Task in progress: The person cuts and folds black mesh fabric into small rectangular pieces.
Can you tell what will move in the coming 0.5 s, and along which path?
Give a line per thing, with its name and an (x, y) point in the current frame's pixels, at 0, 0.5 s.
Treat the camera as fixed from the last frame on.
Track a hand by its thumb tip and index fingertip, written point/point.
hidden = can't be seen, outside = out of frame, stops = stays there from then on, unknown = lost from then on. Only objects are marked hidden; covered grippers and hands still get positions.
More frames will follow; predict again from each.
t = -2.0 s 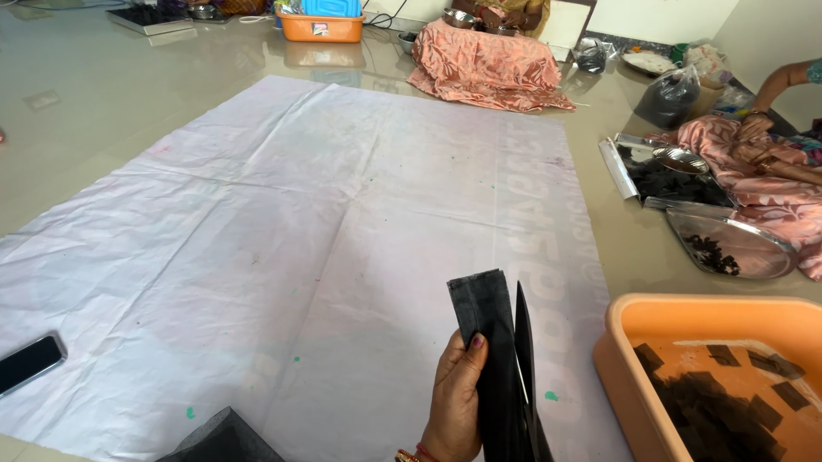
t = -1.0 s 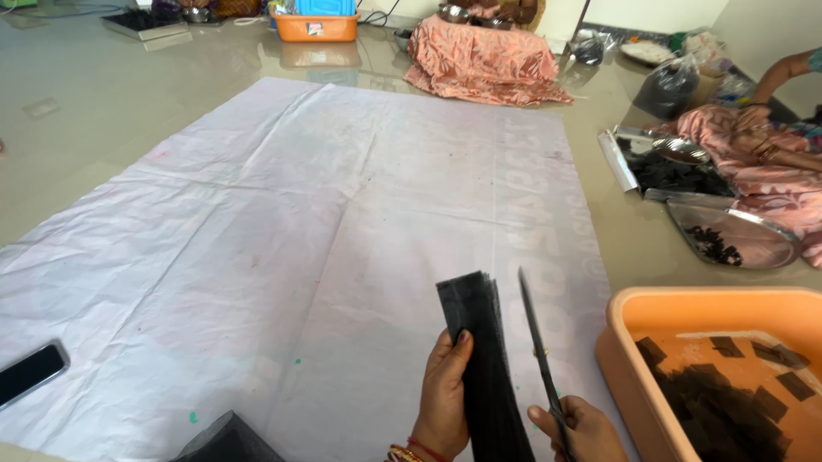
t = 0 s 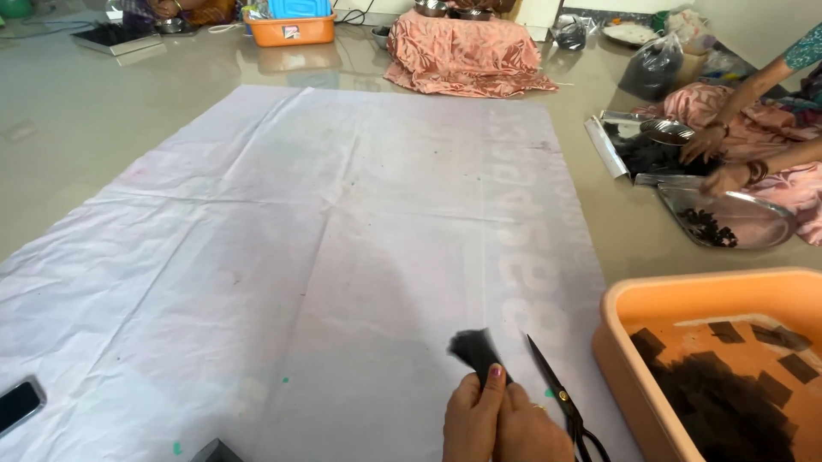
left hand: (493, 368)/(487, 393) (459, 358)/(472, 358)
right hand: (502, 415)/(500, 374) (496, 425)/(502, 401)

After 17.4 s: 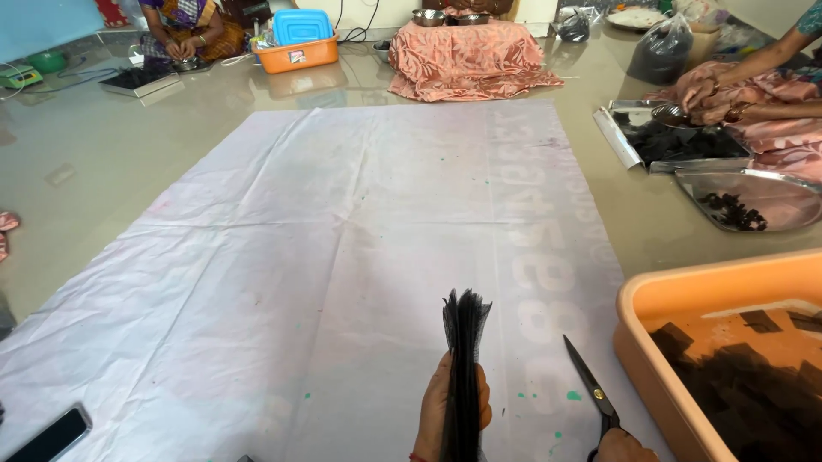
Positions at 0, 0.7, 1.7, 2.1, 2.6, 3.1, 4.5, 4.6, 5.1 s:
folded black mesh fabric strips: (464, 381) (504, 401) (491, 402) (487, 398) (477, 397) (473, 397) (481, 400) stops
left hand: (450, 357)/(471, 352) (489, 384)/(511, 382) (494, 392)/(509, 392) (482, 381)/(500, 384) (463, 367)/(488, 374) (461, 372)/(488, 371) (466, 373)/(493, 373) stops

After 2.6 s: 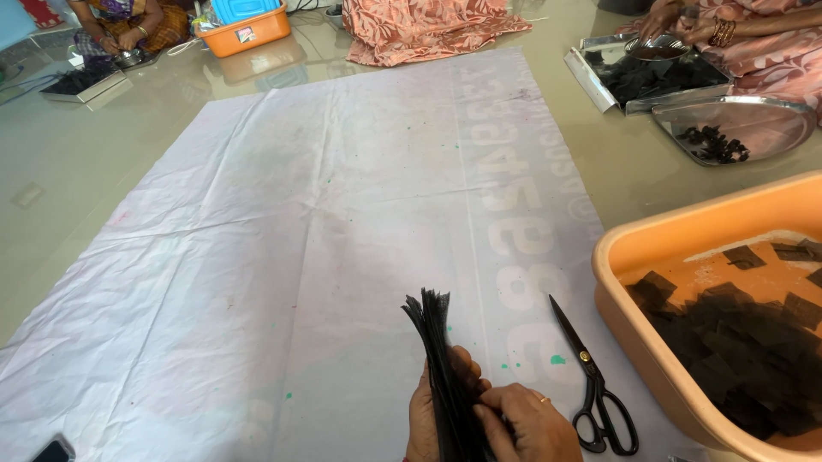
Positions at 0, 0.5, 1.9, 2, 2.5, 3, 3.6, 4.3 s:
right hand: (482, 412)/(486, 399) (474, 421)/(474, 417) (464, 425)/(475, 400) (468, 425)/(472, 413) (470, 420)/(487, 410) (468, 423)/(477, 397) (479, 420)/(478, 400) (484, 407)/(487, 386)

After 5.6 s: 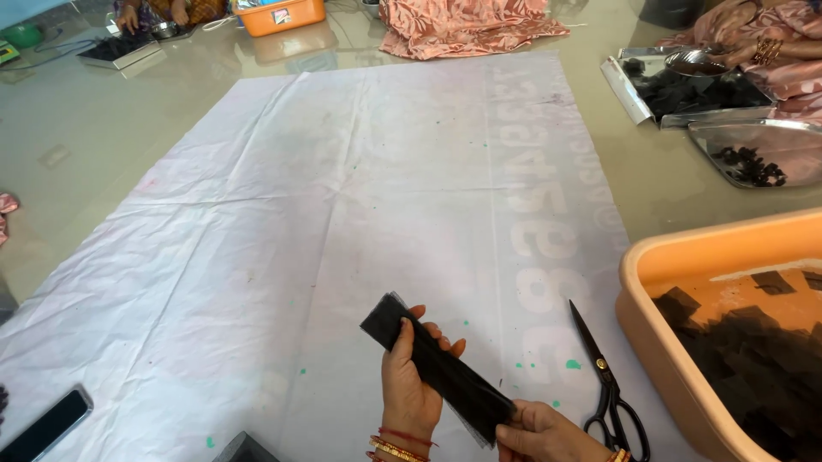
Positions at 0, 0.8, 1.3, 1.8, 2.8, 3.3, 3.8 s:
folded black mesh fabric strips: (441, 368) (495, 385) (517, 381) (504, 374) (518, 390) (578, 432) (550, 389)
left hand: (405, 320)/(423, 312) (484, 342)/(512, 341) (517, 380)/(514, 376) (498, 370)/(503, 364) (457, 368)/(442, 330) (547, 460)/(549, 404) (526, 425)/(547, 401)
right hand: (499, 425)/(493, 430) (510, 394)/(503, 399) (528, 380)/(520, 385) (525, 390)/(518, 394) (570, 395)/(565, 392) (590, 416)/(587, 408) (587, 359)/(578, 344)

